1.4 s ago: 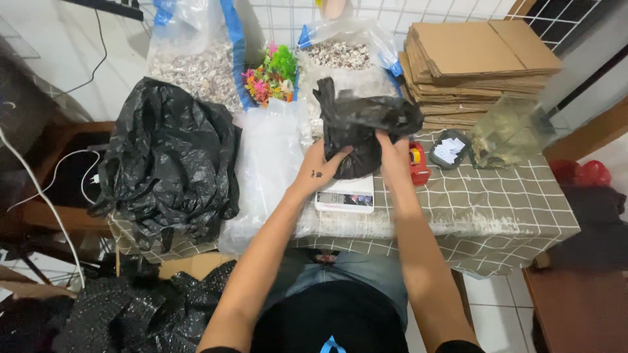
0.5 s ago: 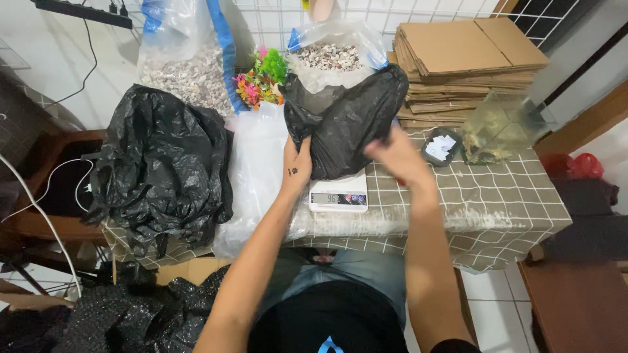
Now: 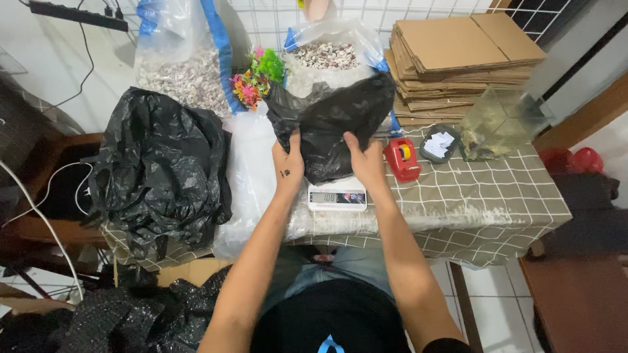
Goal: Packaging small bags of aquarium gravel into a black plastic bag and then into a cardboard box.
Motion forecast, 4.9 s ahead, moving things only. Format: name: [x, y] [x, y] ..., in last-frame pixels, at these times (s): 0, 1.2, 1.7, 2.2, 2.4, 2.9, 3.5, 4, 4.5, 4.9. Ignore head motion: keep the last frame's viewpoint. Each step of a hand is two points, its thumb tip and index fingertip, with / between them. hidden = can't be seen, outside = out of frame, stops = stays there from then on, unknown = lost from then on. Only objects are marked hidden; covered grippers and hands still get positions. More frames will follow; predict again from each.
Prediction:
small black plastic bag: [332, 129] [329, 132] [350, 103] [322, 100] [320, 96] [314, 107] [328, 107] [302, 118] [318, 109] [331, 108]
left hand: [288, 128]/[298, 125] [245, 100]/[249, 102] [346, 150]/[344, 149] [302, 119]/[311, 129] [307, 125]/[317, 127] [321, 143]/[305, 128] [340, 143]/[322, 142] [311, 138]/[303, 138] [326, 148]/[307, 129] [313, 138]/[314, 141]
right hand: [348, 132]/[347, 136] [365, 124]/[361, 139] [393, 112]/[386, 126] [357, 125]/[359, 119] [356, 122]/[361, 114] [360, 117]/[369, 106] [354, 124]/[361, 120] [379, 124]/[400, 108] [334, 137]/[328, 128] [337, 138]/[339, 126]

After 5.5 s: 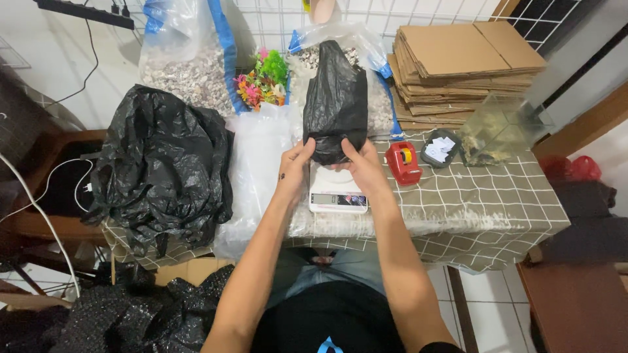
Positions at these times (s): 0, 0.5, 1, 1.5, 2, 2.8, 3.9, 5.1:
small black plastic bag: [336, 110] [330, 116] [332, 123] [341, 115] [343, 120] [340, 132] stops
left hand: [316, 138]/[324, 140] [316, 142]/[322, 134] [311, 146]/[310, 136] [303, 138]/[305, 137] [340, 151]/[328, 135] [334, 151]/[324, 139] [331, 152]/[333, 156] [326, 147]/[332, 139]
right hand: [342, 138]/[340, 135] [345, 150]/[340, 134] [341, 152]/[336, 137] [349, 139]/[347, 138] [343, 143]/[346, 132] [348, 146]/[352, 127] [350, 141]/[351, 123] [348, 138]/[341, 135]

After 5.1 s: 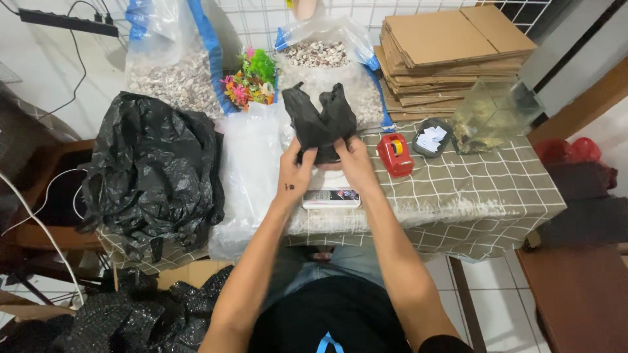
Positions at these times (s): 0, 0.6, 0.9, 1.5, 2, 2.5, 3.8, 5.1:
small black plastic bag: [322, 126] [318, 128] [316, 130] [318, 142] [322, 137] [320, 141] [343, 134] [329, 154]
left hand: [313, 144]/[318, 135] [324, 135]/[322, 127] [319, 128]/[313, 129] [321, 124]/[314, 135] [314, 131]/[312, 140] [320, 130]/[299, 126] [330, 155]/[339, 147] [321, 158]/[325, 140]
right hand: [335, 134]/[328, 131] [326, 147]/[331, 136] [322, 154]/[327, 141] [323, 161]/[327, 140] [327, 147]/[338, 120] [319, 161]/[336, 116] [348, 136]/[355, 124] [330, 147]/[331, 140]

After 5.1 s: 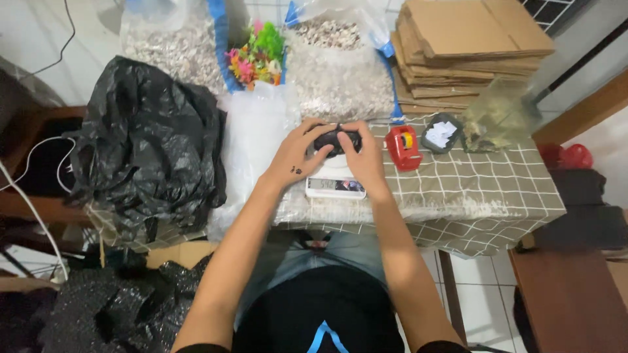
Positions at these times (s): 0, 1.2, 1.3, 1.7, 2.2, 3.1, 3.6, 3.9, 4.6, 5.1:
brown cardboard box: [476, 26] [476, 26] [476, 26] [476, 26] [478, 18] [338, 47] [342, 60] [345, 64] [346, 75] [334, 74]
left hand: [332, 146]/[337, 127] [318, 124]/[312, 98] [314, 119]/[300, 93] [327, 75]/[331, 56] [319, 65]/[323, 55] [267, 72]/[271, 74] [271, 83]/[267, 65] [284, 74]/[256, 56] [280, 83]/[253, 55] [274, 92]/[256, 57]
right hand: [341, 135]/[343, 128] [358, 109]/[362, 100] [370, 94]/[376, 84] [426, 72]/[428, 61] [451, 45]/[451, 42] [415, 56]/[448, 35] [396, 74]/[428, 56] [395, 80]/[426, 67] [421, 86]/[426, 66] [411, 91]/[403, 69]

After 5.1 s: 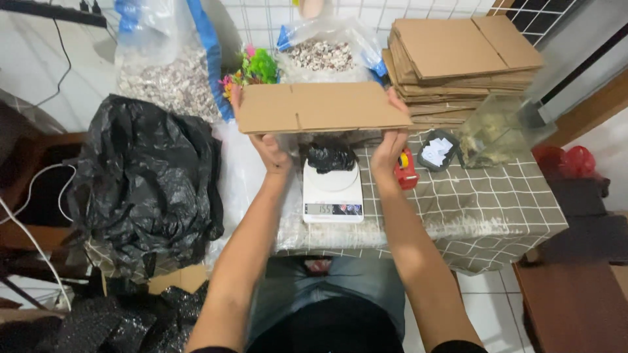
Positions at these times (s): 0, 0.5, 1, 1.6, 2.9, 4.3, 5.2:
brown cardboard box: [322, 107] [304, 98] [312, 93] [324, 85] [350, 80] [348, 97] [341, 99]
left hand: [261, 131]/[242, 95] [269, 120]/[212, 86] [288, 121]/[246, 80] [279, 105]/[258, 97] [290, 107]/[279, 115] [292, 123]/[287, 99] [318, 130]/[310, 101]
right hand: [399, 121]/[391, 98] [367, 124]/[372, 93] [381, 109]/[378, 95] [364, 130]/[403, 85] [376, 124]/[388, 112] [388, 136]/[415, 92] [359, 144]/[380, 93]

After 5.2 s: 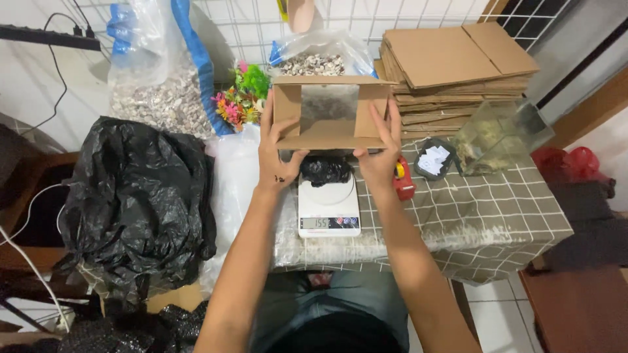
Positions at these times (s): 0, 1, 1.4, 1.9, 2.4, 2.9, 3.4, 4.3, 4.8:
brown cardboard box: [331, 114] [336, 108] [336, 101] [332, 99] [327, 97] [319, 97] [311, 104] [330, 121] [330, 122]
left hand: [308, 146]/[299, 117] [316, 134]/[278, 113] [307, 134]/[291, 127] [309, 131]/[291, 132] [312, 131]/[290, 129] [277, 126]/[260, 106] [256, 122]/[249, 106] [290, 129]/[276, 99] [278, 126]/[273, 98]
right hand: [351, 158]/[371, 106] [354, 131]/[410, 110] [371, 137]/[405, 118] [390, 132]/[398, 114] [369, 124]/[387, 107] [359, 127]/[372, 112] [332, 148]/[370, 107] [378, 131]/[375, 119] [379, 143]/[383, 125]

